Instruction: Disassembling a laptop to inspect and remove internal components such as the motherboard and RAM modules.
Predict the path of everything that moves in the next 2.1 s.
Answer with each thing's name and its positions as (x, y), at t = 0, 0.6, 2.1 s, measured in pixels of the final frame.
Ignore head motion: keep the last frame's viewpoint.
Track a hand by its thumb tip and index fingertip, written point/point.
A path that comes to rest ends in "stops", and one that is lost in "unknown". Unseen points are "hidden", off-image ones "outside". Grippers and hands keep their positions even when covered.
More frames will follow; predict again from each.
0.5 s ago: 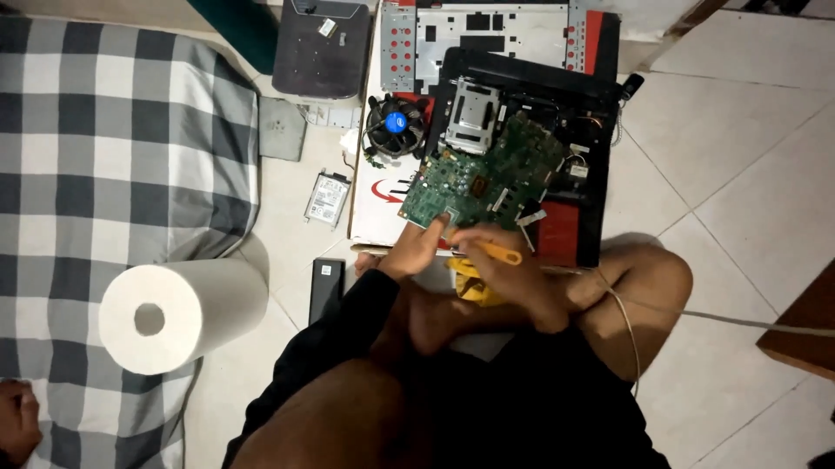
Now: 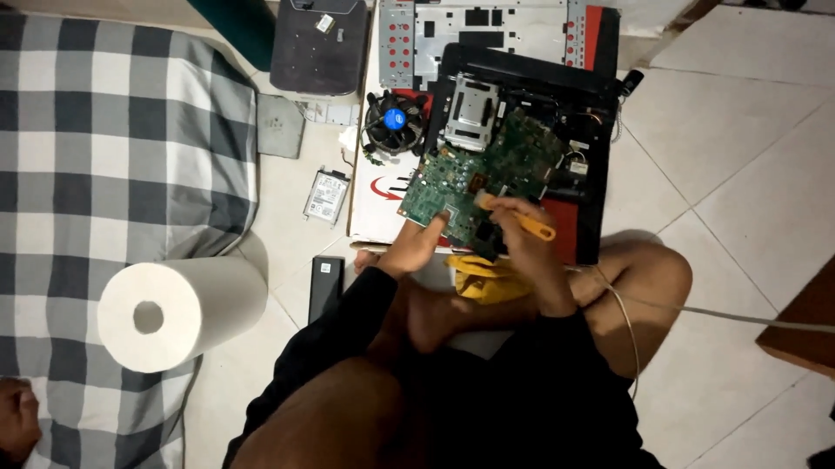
small brush with orange handle: (517, 218) (520, 222) (541, 204)
right hand: (487, 214)/(477, 212) (493, 217)/(479, 211) (516, 198)/(500, 198)

